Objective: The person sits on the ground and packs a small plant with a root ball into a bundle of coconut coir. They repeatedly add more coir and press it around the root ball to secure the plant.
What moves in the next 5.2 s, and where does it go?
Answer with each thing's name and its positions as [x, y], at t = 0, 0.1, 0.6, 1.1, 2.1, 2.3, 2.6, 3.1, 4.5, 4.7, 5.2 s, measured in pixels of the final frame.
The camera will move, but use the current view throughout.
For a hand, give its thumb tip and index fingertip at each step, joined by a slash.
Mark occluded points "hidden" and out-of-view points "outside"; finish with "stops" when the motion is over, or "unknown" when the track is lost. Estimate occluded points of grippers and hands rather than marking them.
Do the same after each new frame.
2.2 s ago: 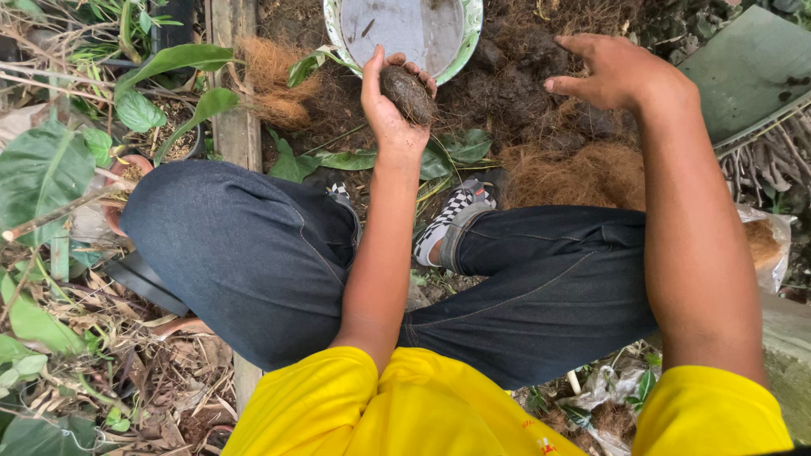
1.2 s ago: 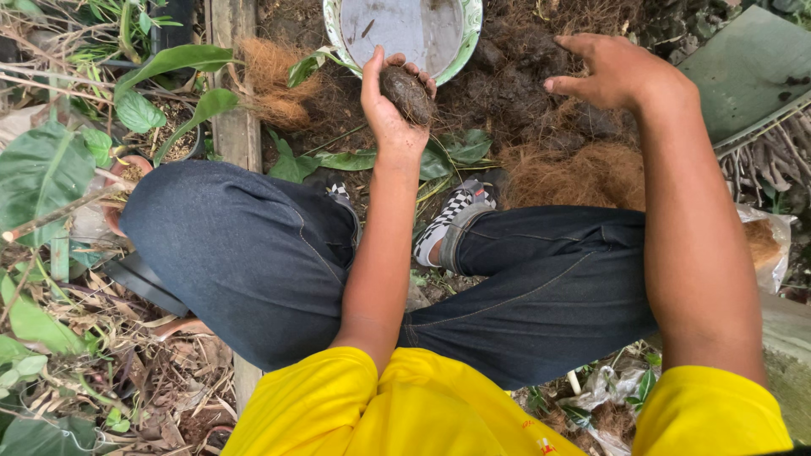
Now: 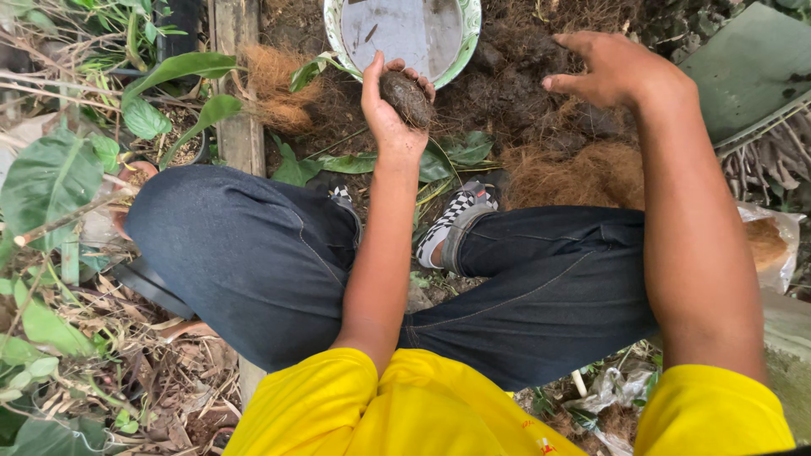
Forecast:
small plant with soil root ball: [404, 99] [405, 99] [413, 101] [413, 101] [466, 148] [491, 163] [512, 164] [497, 140] [499, 125] [504, 125] [521, 128]
left hand: [375, 56]/[395, 66] [375, 56]/[396, 65] [384, 61]/[406, 71] [382, 59]/[407, 68] [442, 106]/[460, 115] [472, 119]/[489, 128] [500, 117]/[514, 127] [478, 95]/[500, 103] [504, 83]/[507, 100] [511, 83]/[513, 99] [525, 79]/[531, 94]
right hand: [549, 89]/[563, 33] [550, 85]/[564, 29] [586, 80]/[610, 34] [582, 93]/[611, 50] [591, 95]/[609, 50] [590, 92]/[609, 44] [601, 89]/[620, 43] [619, 59]/[646, 13] [622, 75]/[640, 41] [619, 73]/[639, 33] [620, 75]/[639, 41]

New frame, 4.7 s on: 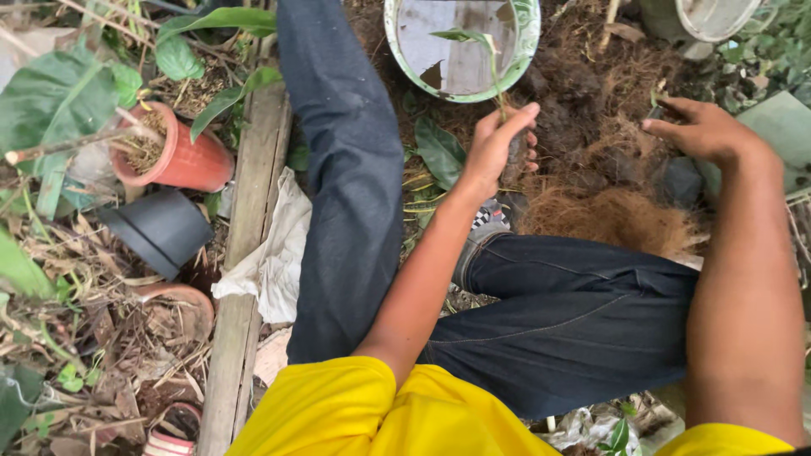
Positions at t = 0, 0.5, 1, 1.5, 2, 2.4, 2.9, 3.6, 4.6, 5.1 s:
small plant with soil root ball: [516, 148] [531, 154] [539, 157] [537, 155] [542, 157] [541, 156] [539, 155] [538, 152] [532, 150] [532, 150]
left hand: [532, 109]/[529, 125] [546, 108]/[546, 124] [557, 109]/[554, 126] [553, 107]/[551, 126] [559, 110]/[556, 130] [558, 108]/[555, 126] [556, 107]/[554, 127] [552, 103]/[550, 123] [544, 101]/[546, 122] [542, 100]/[543, 123]

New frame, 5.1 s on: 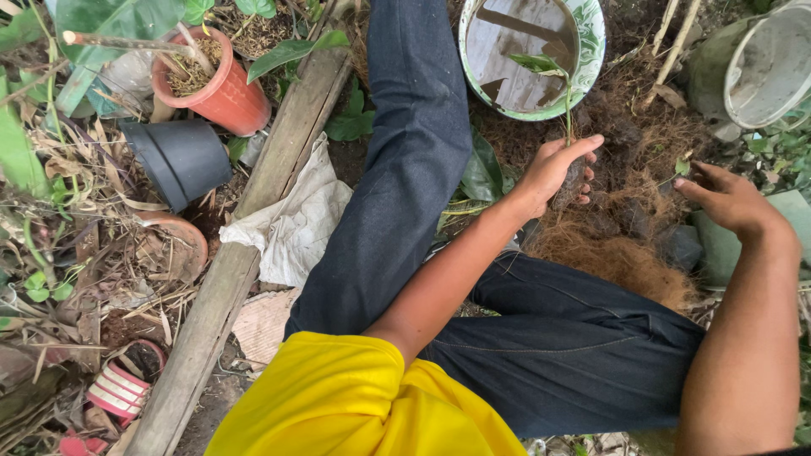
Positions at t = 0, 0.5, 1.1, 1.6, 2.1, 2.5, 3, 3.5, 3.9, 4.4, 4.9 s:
small plant with soil root ball: [572, 182] [567, 177] [541, 196] [608, 213] [601, 207] [614, 212] [604, 209] [533, 159] [496, 129] [489, 131] [487, 178]
left hand: [598, 138]/[589, 161] [597, 136]/[589, 157] [556, 149]/[567, 166] [616, 168]/[640, 182] [615, 161]/[637, 183] [631, 170]/[649, 191] [621, 170]/[638, 189] [563, 109]/[561, 124] [507, 78]/[518, 98] [501, 84]/[511, 104] [494, 132]/[508, 149]
right hand: [664, 181]/[697, 158] [663, 176]/[696, 148] [608, 189]/[637, 146] [566, 190]/[593, 170] [575, 199]/[601, 190] [529, 217]/[551, 209] [550, 197]/[569, 193] [630, 200]/[639, 202] [626, 208]/[651, 206] [545, 238]/[568, 235] [637, 200]/[672, 173]

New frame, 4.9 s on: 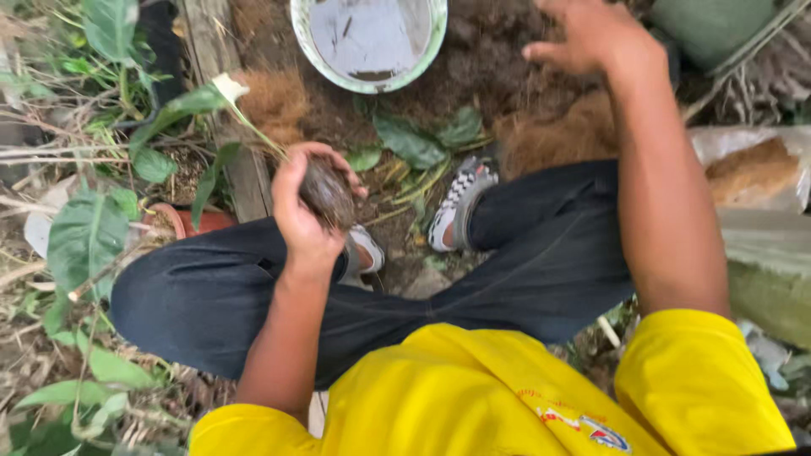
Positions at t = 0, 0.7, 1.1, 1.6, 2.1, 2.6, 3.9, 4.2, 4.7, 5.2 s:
small plant with soil root ball: [326, 191] [321, 193] [324, 193] [332, 190] [337, 182] [335, 188] [352, 183] [376, 173] [417, 123] [435, 54]
left hand: [291, 160]/[321, 156] [295, 161]/[316, 153] [288, 161]/[315, 154] [292, 159]/[320, 150] [309, 151]/[328, 146] [306, 159]/[327, 151] [335, 155]/[347, 146] [360, 136]/[371, 135] [391, 77]/[410, 82] [396, 26]/[424, 21]

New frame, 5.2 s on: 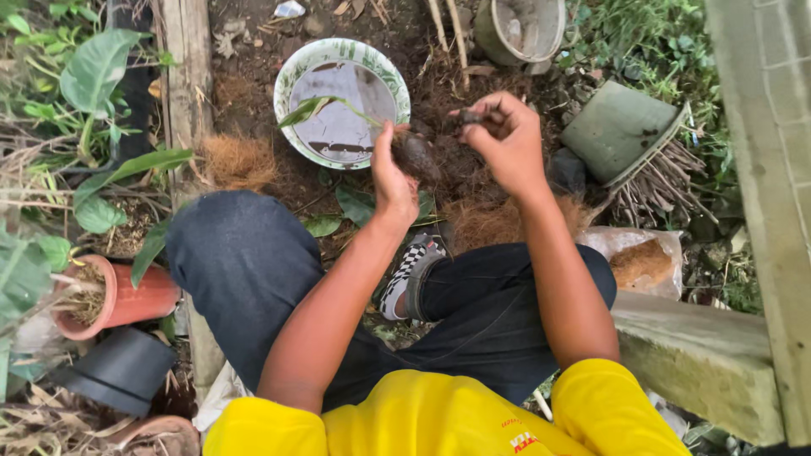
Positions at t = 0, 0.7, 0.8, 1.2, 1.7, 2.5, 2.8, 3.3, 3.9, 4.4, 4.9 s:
small plant with soil root ball: [413, 155] [407, 147] [406, 148] [405, 145] [418, 136] [395, 154] [404, 145] [399, 156] [399, 164] [413, 147] [396, 159]
left hand: [384, 128]/[406, 128] [379, 132]/[403, 127] [379, 131]/[403, 125] [378, 129]/[403, 122] [374, 124]/[395, 101] [373, 117]/[386, 124] [387, 125]/[396, 112] [376, 121]/[390, 134] [390, 127]/[393, 135] [383, 128]/[399, 118] [382, 131]/[401, 132]
right hand: [469, 126]/[472, 114] [422, 172]/[417, 136] [422, 172]/[418, 137] [413, 165]/[421, 128] [421, 162]/[429, 121] [415, 175]/[422, 139] [423, 163]/[423, 135] [414, 177]/[420, 142] [427, 159]/[432, 129] [417, 167]/[427, 136] [417, 174]/[424, 134]

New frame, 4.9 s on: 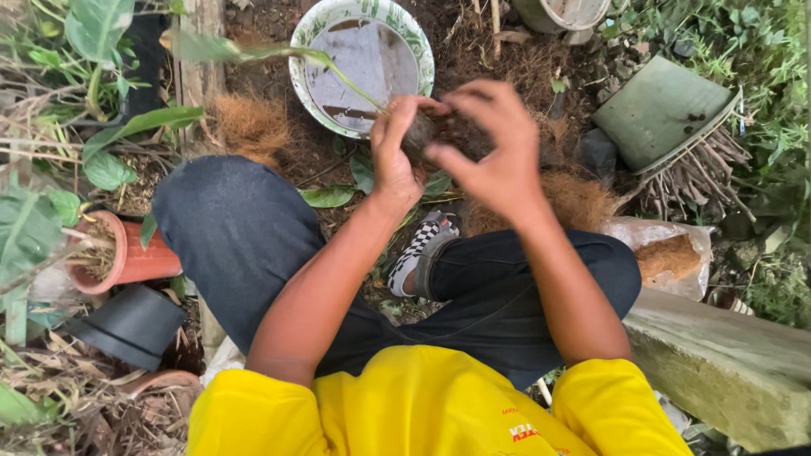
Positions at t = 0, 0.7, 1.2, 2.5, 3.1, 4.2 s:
small plant with soil root ball: [416, 133] [402, 123] [387, 136] [417, 154] [411, 151] [410, 152]
left hand: [403, 102]/[424, 104] [363, 95]/[401, 92] [368, 91]/[372, 97] [406, 117]/[418, 119] [401, 118]/[412, 122] [393, 115]/[405, 116]
right hand: [437, 152]/[449, 108] [434, 144]/[445, 102] [541, 78]/[558, 45] [421, 177]/[448, 97] [417, 188]/[440, 101] [420, 183]/[438, 98]

